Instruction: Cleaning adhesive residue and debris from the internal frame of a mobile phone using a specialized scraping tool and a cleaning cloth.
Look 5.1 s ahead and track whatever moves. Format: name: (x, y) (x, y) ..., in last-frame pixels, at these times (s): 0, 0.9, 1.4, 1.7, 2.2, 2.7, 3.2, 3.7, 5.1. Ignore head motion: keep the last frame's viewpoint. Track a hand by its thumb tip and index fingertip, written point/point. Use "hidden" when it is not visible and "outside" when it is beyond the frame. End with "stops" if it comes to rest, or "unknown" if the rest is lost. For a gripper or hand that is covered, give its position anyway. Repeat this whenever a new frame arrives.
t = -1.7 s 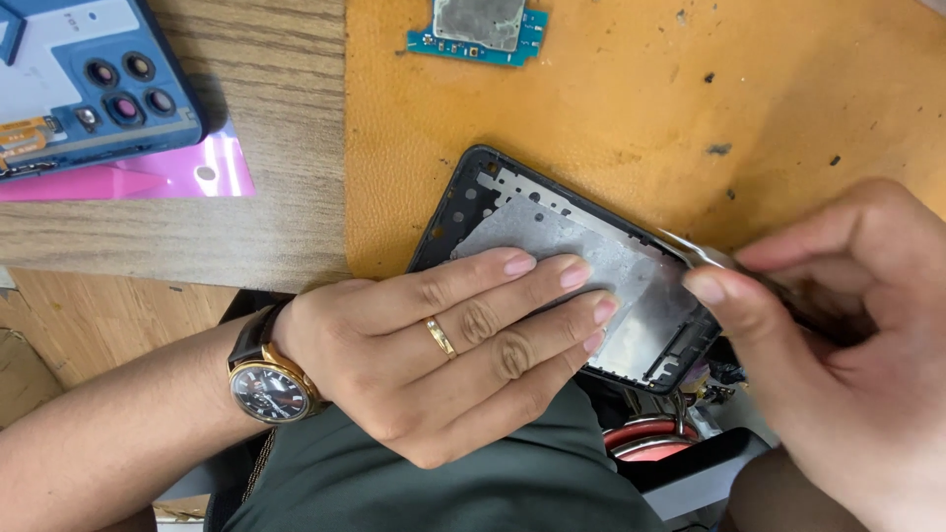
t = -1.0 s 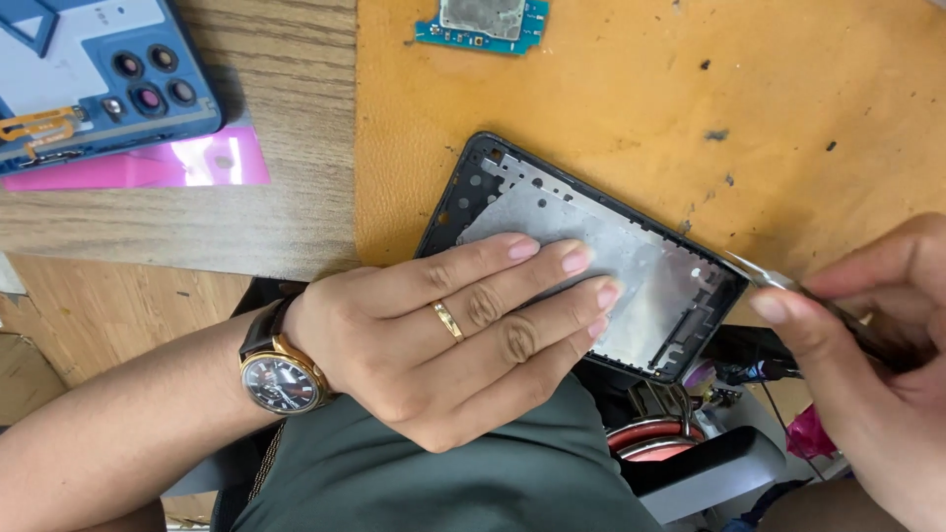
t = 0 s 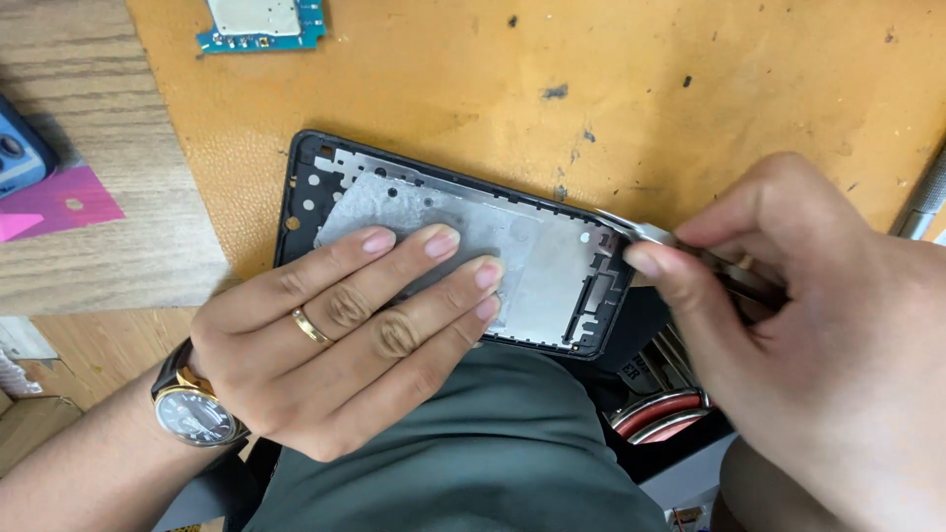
black phone frame with silver plate: (458, 244) (443, 276) (484, 288) (501, 441) (511, 489) (510, 406) (503, 435) (481, 385) (461, 389)
metal tweezers: (692, 254) (616, 219) (695, 452) outside (711, 272) (685, 248) (681, 262) (597, 223) (611, 250)
left hand: (461, 318)/(488, 304) (443, 361)/(479, 328) (516, 414)/(541, 355) unknown
right hand: (652, 244)/(707, 253) (640, 243)/(704, 257) (600, 368)/(642, 342) (740, 456)/(756, 383) (717, 272)/(736, 242) (670, 238)/(686, 227) (646, 242)/(695, 250) (581, 220)/(620, 220) (580, 242)/(617, 252)

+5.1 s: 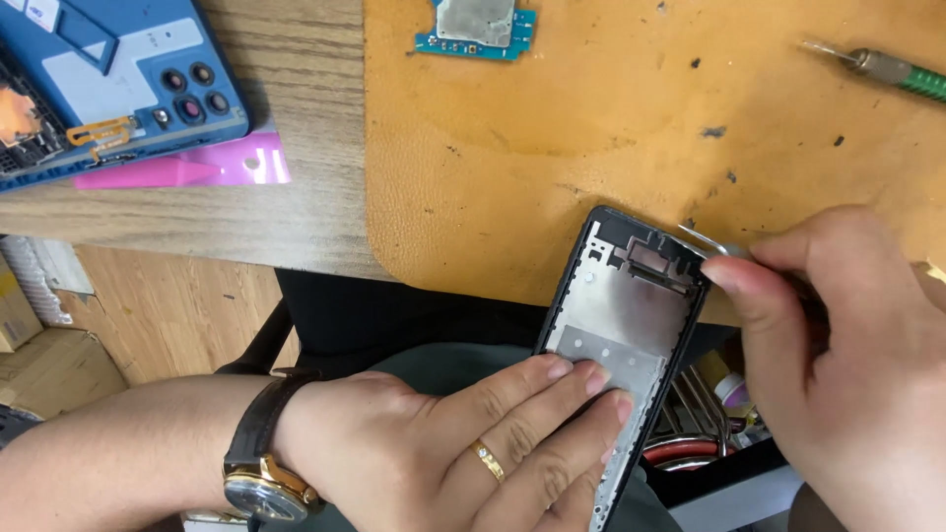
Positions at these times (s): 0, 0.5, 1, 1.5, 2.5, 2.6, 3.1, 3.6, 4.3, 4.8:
black phone frame with silver plate: (609, 369) (605, 350) (605, 349) (624, 355) (743, 390) (692, 354) (633, 312) (606, 294) (619, 289) (579, 295)
metal tweezers: (751, 262) (715, 236) (724, 244) (806, 280) outside (910, 258) (886, 316) (901, 348) (887, 331) (876, 316)
left hand: (592, 506)/(606, 418) (583, 490)/(583, 411) (570, 482)/(581, 406) (599, 502)/(603, 420) (877, 526)/(829, 454) (783, 466)/(756, 404) (670, 422)/(678, 366) (637, 400)/(654, 347) (666, 405)/(669, 343) (617, 404)/(626, 350)
right hand: (720, 249)/(753, 265) (728, 247)/(757, 281) (719, 249)/(752, 283) (758, 251)/(788, 286) outside (925, 276)/(922, 216) (904, 353)/(808, 250) (874, 356)/(912, 303) (823, 368)/(818, 306) (811, 342)/(816, 295)

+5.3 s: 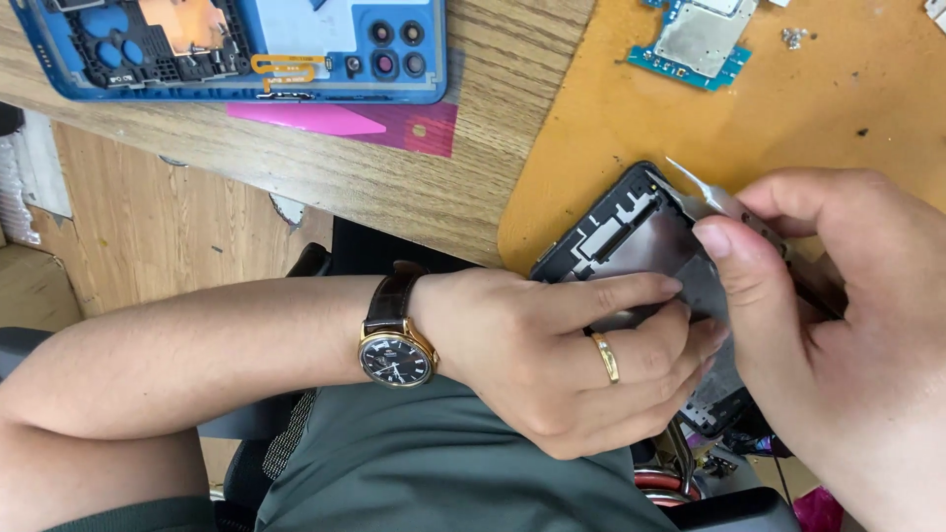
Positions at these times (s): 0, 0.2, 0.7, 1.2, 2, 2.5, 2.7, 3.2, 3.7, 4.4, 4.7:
black phone frame with silver plate: (673, 296) (665, 286) (665, 286) (678, 298) (699, 307) (710, 314) (711, 305) (716, 297) (708, 288) (695, 289) (688, 280)
metal tweezers: (746, 222) (745, 212) (767, 214) (841, 335) (830, 359) (864, 405) (852, 370) (870, 378) (827, 318) (834, 311) (831, 299)
left hand: (677, 399)/(708, 345) (658, 385)/(694, 334) (660, 390)/(688, 336) (697, 400)/(709, 348) (727, 405)/(733, 357) (739, 408)/(739, 364) (742, 401)/(741, 362) (743, 384)/(748, 343) (732, 378)/(751, 330) (714, 385)/(730, 328) (708, 386)/(731, 316)
right hand: (721, 220)/(727, 227) (713, 210)/(725, 232) (735, 224)/(756, 236) (812, 326)/(826, 364) (817, 356)/(841, 359) (839, 390)/(857, 389) (827, 362)/(839, 377) (830, 367)/(839, 375) (801, 316)/(819, 340) (785, 294)/(819, 331) (781, 286)/(813, 326)

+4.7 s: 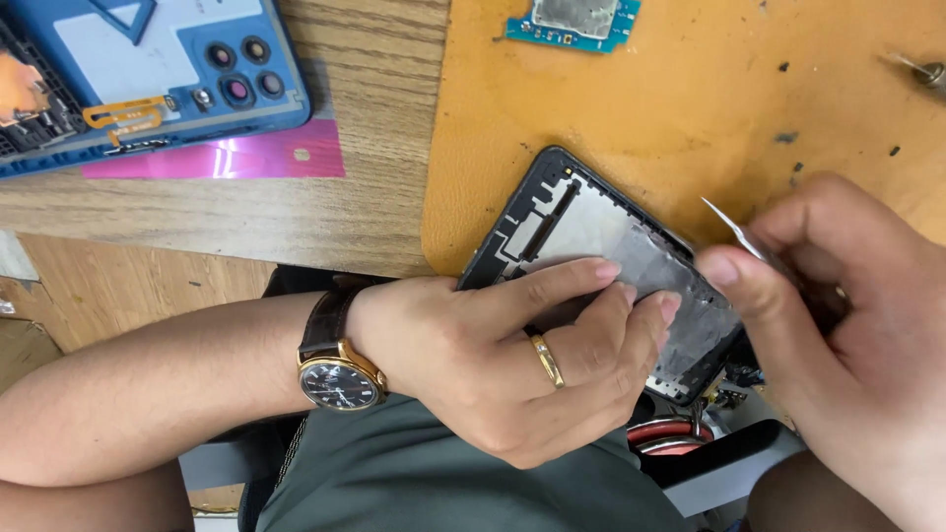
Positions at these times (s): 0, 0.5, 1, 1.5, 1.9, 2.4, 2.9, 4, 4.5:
black phone frame with silver plate: (606, 276) (595, 275) (591, 282) (616, 308) (656, 324) (711, 371) (673, 319) (660, 312) (665, 316)
metal tweezers: (769, 260) (714, 226) (729, 235) (664, 192) outside hidden hidden hidden hidden
green-handled craft knife: (931, 75) (931, 75) (931, 75) (931, 75) (931, 75) (931, 75) (844, 328) (776, 377) (773, 376)
left hand: (639, 391)/(656, 307) (622, 390)/(644, 304) (615, 392)/(643, 313) (656, 433)/(669, 366) (705, 414)/(694, 376) (743, 441)/(753, 414) (716, 389)/(712, 359) (704, 362)/(697, 355) (707, 372)/(699, 361)
right hand: (716, 255)/(756, 290) (659, 216)/(713, 252) (669, 227)/(723, 271) (624, 192)/(685, 211) outside outside (899, 416)/(915, 342) (856, 409)/(822, 345) (833, 401)/(824, 348)

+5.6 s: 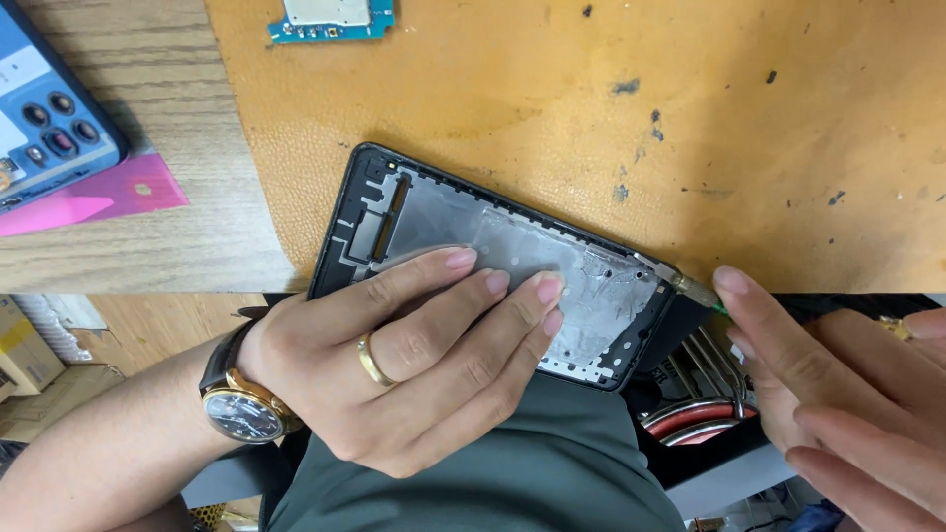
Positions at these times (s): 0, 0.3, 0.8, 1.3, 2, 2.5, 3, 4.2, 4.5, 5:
black phone frame with silver plate: (491, 266) (487, 265) (475, 260) (472, 256) (466, 251) (465, 246) (455, 247) (420, 243) (414, 241) (408, 237)
green-handled craft knife: (720, 306) (705, 300) (702, 291) (693, 285) (691, 280) (663, 264) (657, 262) (635, 249) (629, 247) (610, 230)
left hand: (535, 326)/(548, 308) (535, 328)/(547, 308) (508, 344)/(530, 302) (505, 338)/(530, 290) (490, 338)/(516, 288) (489, 336)/(519, 282) (480, 337)/(510, 279) (442, 324)/(474, 268) (438, 330)/(470, 265) (429, 341)/(459, 255)
right hand: (763, 341)/(742, 274) (746, 330)/(724, 264) (733, 318)/(704, 258) (715, 308)/(688, 247) (709, 302)/(679, 237) (688, 288)/(653, 231) (669, 279)/(641, 219) (634, 262)/(608, 200) (630, 259)/(600, 195) (609, 245)/(580, 184)

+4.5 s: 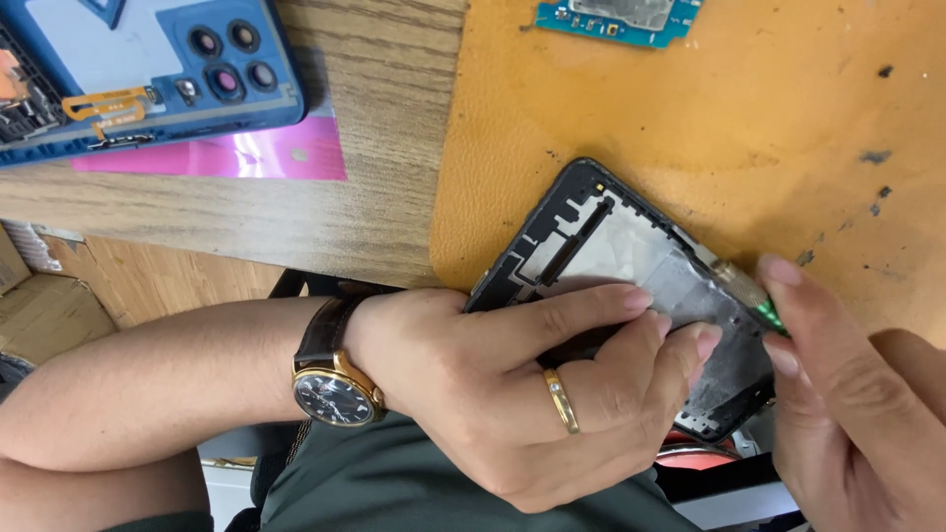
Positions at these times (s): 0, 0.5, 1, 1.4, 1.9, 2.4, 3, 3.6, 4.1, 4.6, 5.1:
black phone frame with silver plate: (630, 299) (628, 295) (621, 291) (615, 284) (603, 275) (591, 277) (598, 278) (630, 277) (692, 307) (702, 322) (700, 321)
green-handled craft knife: (769, 315) (753, 294) (755, 290) (737, 286) (724, 281) (714, 266) (705, 247) (919, 294) (912, 422) (890, 419) (871, 400)
left hand: (666, 414)/(697, 343) (663, 428)/(693, 332) (648, 426)/(677, 327) (662, 425)/(687, 314) (648, 375)/(664, 305) (612, 366)/(641, 307) (612, 394)/(655, 317) (673, 402)/(690, 316) (735, 427)/(740, 361) (748, 441)/(752, 379) (750, 435)/(747, 376)
right hand: (797, 339)/(781, 266) (778, 321)/(767, 253) (776, 302)/(766, 243) (769, 302)/(752, 237) (756, 297)/(744, 232) (742, 287)/(733, 219) (733, 261)/(714, 196) (931, 310)/(866, 234) (936, 426)/(914, 369) (911, 422)/(900, 375) (885, 400)/(881, 357)

